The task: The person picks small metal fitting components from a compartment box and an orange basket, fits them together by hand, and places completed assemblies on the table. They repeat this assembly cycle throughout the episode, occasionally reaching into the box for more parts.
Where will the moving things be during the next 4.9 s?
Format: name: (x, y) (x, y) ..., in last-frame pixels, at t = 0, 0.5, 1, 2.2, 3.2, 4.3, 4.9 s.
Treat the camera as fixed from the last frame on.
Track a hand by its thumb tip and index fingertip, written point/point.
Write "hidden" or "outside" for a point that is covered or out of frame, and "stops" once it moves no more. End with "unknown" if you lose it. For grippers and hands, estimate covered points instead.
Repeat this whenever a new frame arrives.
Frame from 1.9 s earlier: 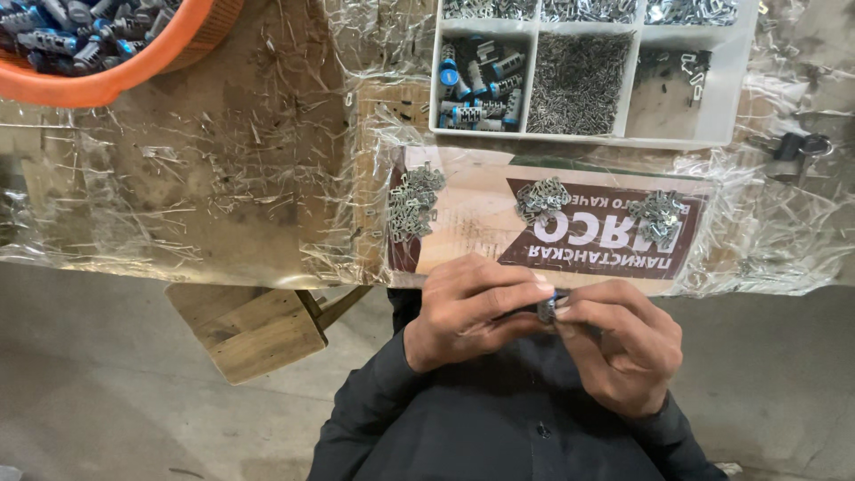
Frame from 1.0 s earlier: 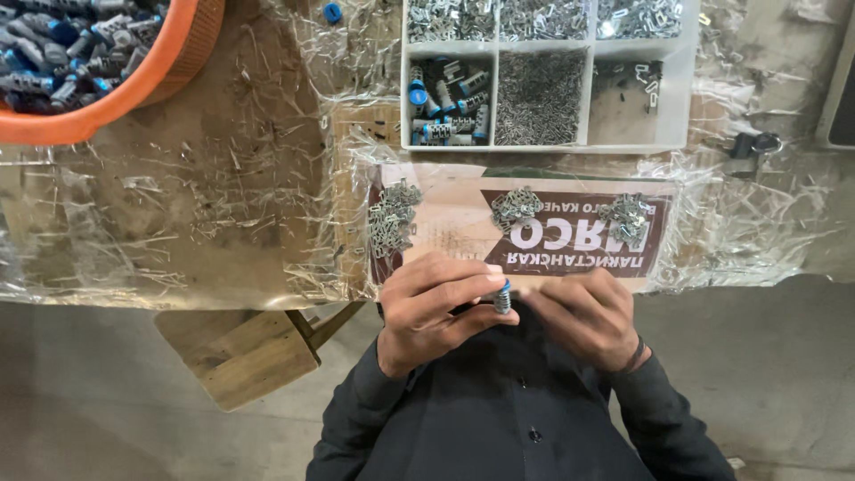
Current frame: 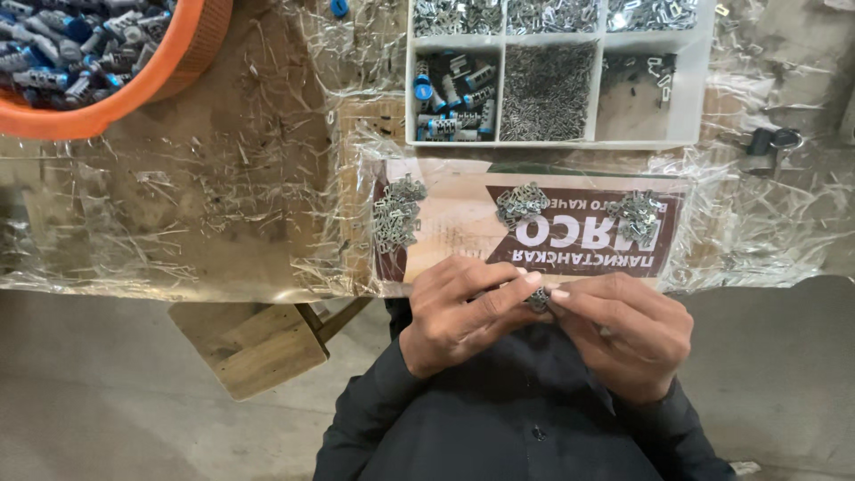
grey lock cylinder with blue cap: (538, 298) (554, 306) (540, 261) (570, 244) (536, 247) hidden hidden
black-headed key set: (772, 139) (772, 139) (774, 134) (632, 246) (579, 247) hidden hidden
left hand: (536, 316)/(532, 279) (536, 305)/(554, 285) (528, 269)/(533, 248) (549, 250)/(554, 230) (535, 257)/(524, 231) (458, 243)/(446, 219) (578, 271)/(594, 225)
right hand: (558, 299)/(565, 288) (565, 308)/(579, 273) (750, 174)/(773, 143) (623, 252)/(634, 232) (570, 262)/(577, 237) outside (610, 258)/(607, 239)

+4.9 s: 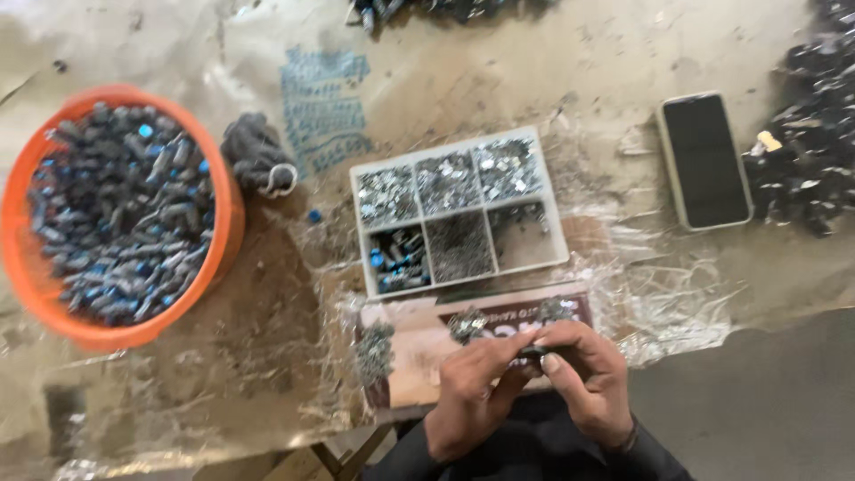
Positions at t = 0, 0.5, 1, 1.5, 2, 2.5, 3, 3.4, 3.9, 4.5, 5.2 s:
black-headed key set: (537, 354) (646, 262) (624, 233) stops
grey lock cylinder with blue cap: hidden hidden hidden (486, 285) (465, 260) (464, 254) (458, 258) (437, 242) (448, 245) stops
left hand: (526, 370)/(523, 332) (423, 298)/(419, 285) (383, 250)/(385, 240) (471, 312)/(463, 292) (474, 275)/(460, 246) (462, 273)/(448, 243) (460, 264)/(446, 236) (447, 257)/(429, 225) (457, 263)/(440, 233) stops
right hand: (557, 352)/(548, 337) (647, 266)/(646, 268) (611, 269)/(619, 247) (493, 291)/(492, 270) (476, 267)/(478, 250) (480, 249)/(469, 235) (475, 265)/(459, 237) (470, 220)/(472, 207) (473, 247)/(467, 242) (476, 261)/(475, 245) (471, 241)/(471, 242)

